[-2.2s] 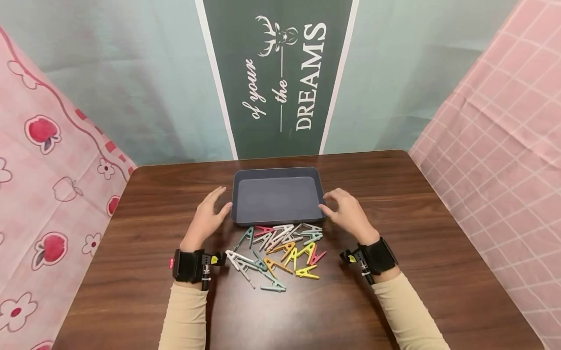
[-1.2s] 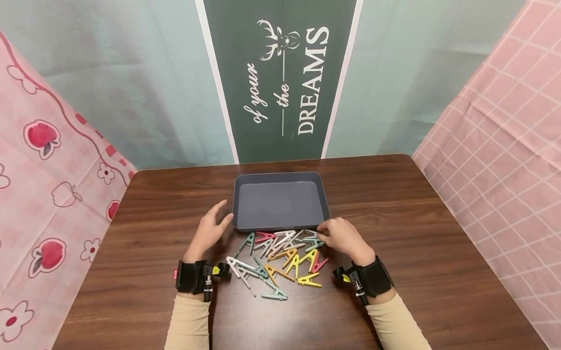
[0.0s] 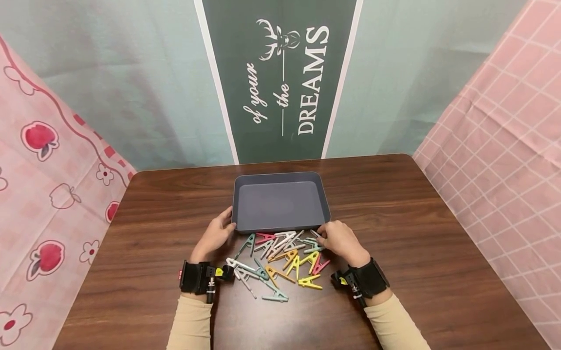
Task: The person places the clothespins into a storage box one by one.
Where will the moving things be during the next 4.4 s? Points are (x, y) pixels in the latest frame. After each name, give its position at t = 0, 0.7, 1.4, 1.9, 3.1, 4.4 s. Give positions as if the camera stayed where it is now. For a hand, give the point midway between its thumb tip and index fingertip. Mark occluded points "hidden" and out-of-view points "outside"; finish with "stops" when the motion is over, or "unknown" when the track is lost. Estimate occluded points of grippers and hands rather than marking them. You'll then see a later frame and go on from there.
light gray clothespin: (315, 236) (317, 236) (319, 230) (313, 216) (310, 215) (308, 218)
right hand: (324, 240) (327, 241) (330, 234) (323, 221) (321, 218) (318, 219)

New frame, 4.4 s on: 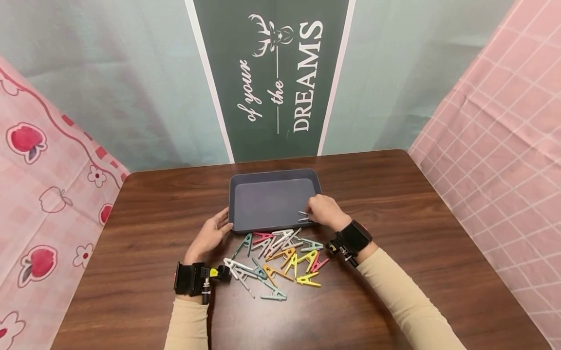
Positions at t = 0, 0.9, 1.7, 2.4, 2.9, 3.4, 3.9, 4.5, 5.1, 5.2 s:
right hand: (315, 217) (314, 214) (313, 222) (315, 241) (317, 246) stops

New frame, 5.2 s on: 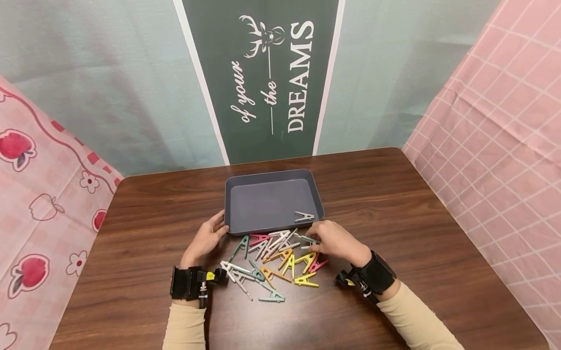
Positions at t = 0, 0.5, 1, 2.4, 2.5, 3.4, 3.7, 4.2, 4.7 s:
mint green clothespin: (309, 242) (307, 238) (307, 229) (305, 206) (305, 206) (302, 206) stops
right hand: (314, 247) (313, 243) (312, 233) (311, 210) stops

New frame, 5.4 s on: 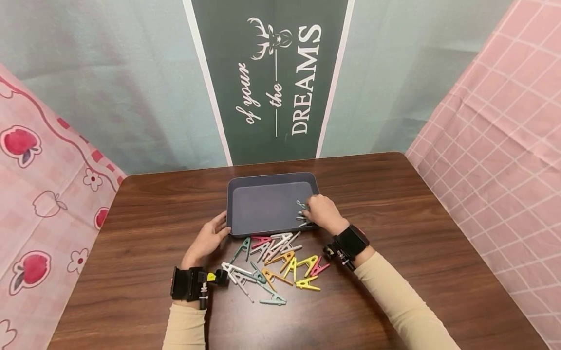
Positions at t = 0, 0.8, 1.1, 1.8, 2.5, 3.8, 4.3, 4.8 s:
right hand: (312, 213) (311, 212) (312, 212) (314, 224) (318, 249) (329, 269) (327, 273) (330, 276)

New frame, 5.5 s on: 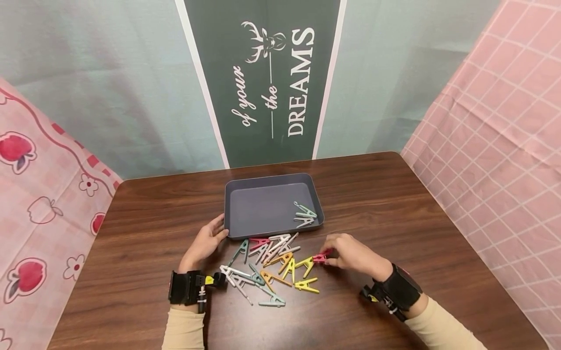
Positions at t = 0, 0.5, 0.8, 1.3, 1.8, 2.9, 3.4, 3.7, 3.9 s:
pinkish red clothespin: (320, 258) (318, 246) (316, 237) (310, 225) (308, 217) (308, 204) (306, 201) stops
right hand: (329, 262) (328, 249) (326, 243) (320, 230) (317, 222) (315, 208) (314, 204) stops

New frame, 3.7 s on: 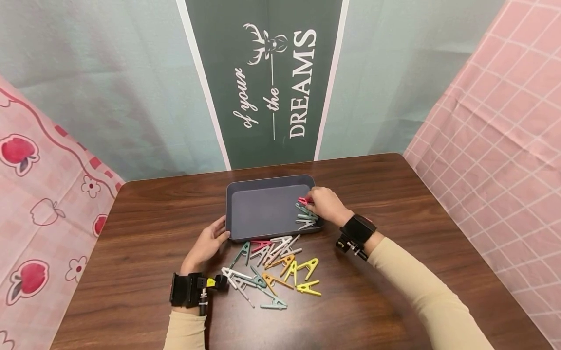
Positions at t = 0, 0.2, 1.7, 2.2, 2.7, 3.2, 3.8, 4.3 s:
right hand: (312, 205) (313, 206) (311, 207) (309, 207) (309, 211) (307, 216) (306, 238) (310, 260)

